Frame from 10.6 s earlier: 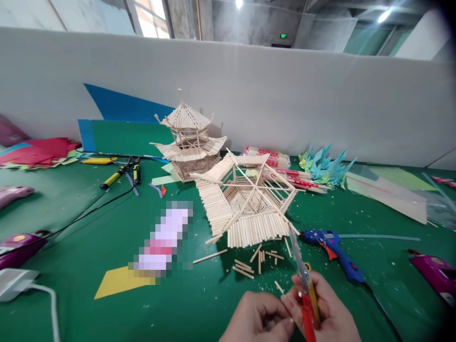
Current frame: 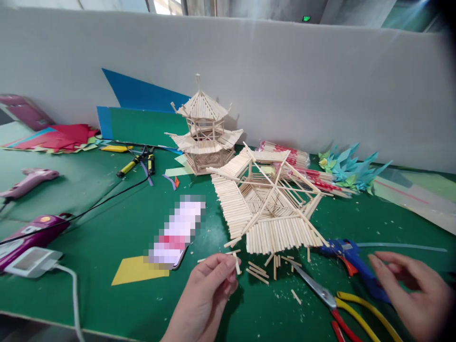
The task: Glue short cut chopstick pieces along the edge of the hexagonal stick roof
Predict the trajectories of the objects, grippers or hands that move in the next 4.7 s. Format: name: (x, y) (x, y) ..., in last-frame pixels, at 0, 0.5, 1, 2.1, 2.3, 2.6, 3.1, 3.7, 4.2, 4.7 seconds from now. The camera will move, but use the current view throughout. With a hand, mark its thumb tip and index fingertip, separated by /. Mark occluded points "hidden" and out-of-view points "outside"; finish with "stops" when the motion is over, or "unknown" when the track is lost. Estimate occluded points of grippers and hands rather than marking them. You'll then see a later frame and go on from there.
short cut chopstick piece: (237, 264) (246, 282) (240, 268) (243, 244) (243, 243) (243, 242) (244, 242) (247, 241) stops
left hand: (236, 258)/(234, 273) (251, 279)/(246, 291) (245, 268)/(238, 278) (238, 249)/(242, 245) (238, 249)/(243, 247) (239, 248)/(243, 247) (242, 245)/(244, 246) (245, 237)/(246, 236) (247, 237)/(246, 233) (246, 236)/(246, 231)

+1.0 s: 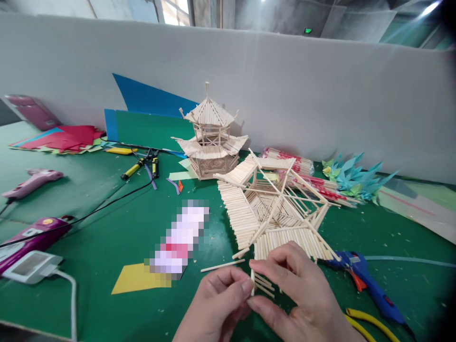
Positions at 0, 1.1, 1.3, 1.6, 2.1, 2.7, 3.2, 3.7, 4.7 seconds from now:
short cut chopstick piece: (252, 282) (253, 255) (253, 255) (254, 253) (254, 253) (257, 252) stops
left hand: (258, 282)/(250, 293) (248, 260)/(251, 256) (248, 261)/(253, 258) (250, 260)/(253, 258) (252, 256)/(254, 258) (255, 248)/(256, 247) (257, 248)/(256, 244) (256, 247)/(255, 242) (259, 245)/(258, 231)
right hand: (256, 295)/(251, 267) (260, 265)/(251, 243) (259, 264)/(250, 242) (261, 264)/(257, 236) (259, 272)/(264, 240) (263, 264)/(263, 245) (264, 262)/(263, 242) (263, 264)/(263, 239) (263, 261)/(263, 237)

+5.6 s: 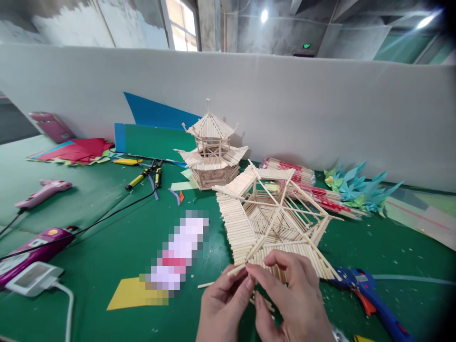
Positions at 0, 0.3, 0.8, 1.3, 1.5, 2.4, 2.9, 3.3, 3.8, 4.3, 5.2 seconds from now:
long wooden chopstick: (207, 285) (207, 285) (207, 285) (207, 285) (207, 285) (207, 285) (207, 285) (230, 284) (236, 278) (235, 318) (237, 328)
left hand: (255, 279)/(253, 269) (254, 278)/(252, 269) (253, 279)/(252, 269) (253, 282)/(249, 270) (250, 280)/(249, 271) (254, 283)/(255, 279) (247, 283)/(251, 280) (225, 289)/(224, 300) (227, 281)/(230, 289) (235, 321)/(234, 330) (243, 304)/(243, 325)
right hand: (266, 292)/(251, 266) (264, 289)/(249, 268) (265, 292)/(252, 267) (271, 289)/(261, 262) (270, 291)/(256, 266) (266, 280)/(256, 264) (276, 284)/(266, 260) outside outside outside/(274, 337) (245, 292)/(237, 293)

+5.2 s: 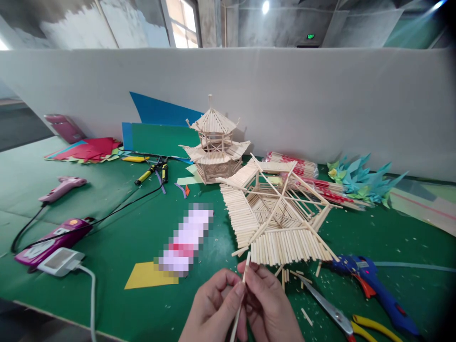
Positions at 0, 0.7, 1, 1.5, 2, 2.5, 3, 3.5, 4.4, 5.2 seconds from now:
long wooden chopstick: (240, 299) (243, 293) (244, 292) (246, 294) (247, 293) stops
left hand: (245, 279)/(246, 298) (250, 272)/(249, 289) (250, 273)/(249, 290) (252, 266)/(250, 289) (253, 267)/(255, 276) (252, 265)/(254, 271) (253, 261)/(254, 276) (251, 257)/(256, 275) stops
right hand: (247, 269)/(240, 271) (250, 266)/(241, 267) (251, 265)/(241, 265) (262, 266)/(250, 265) (262, 265)/(251, 270) (264, 264)/(256, 274) (262, 261)/(254, 269) (261, 262)/(256, 273) stops

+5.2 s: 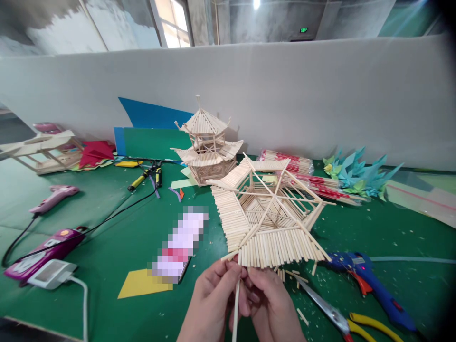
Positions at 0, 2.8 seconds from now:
long wooden chopstick: (237, 296) (285, 315)
left hand: (243, 262)/(246, 281) (281, 324)/(295, 341)

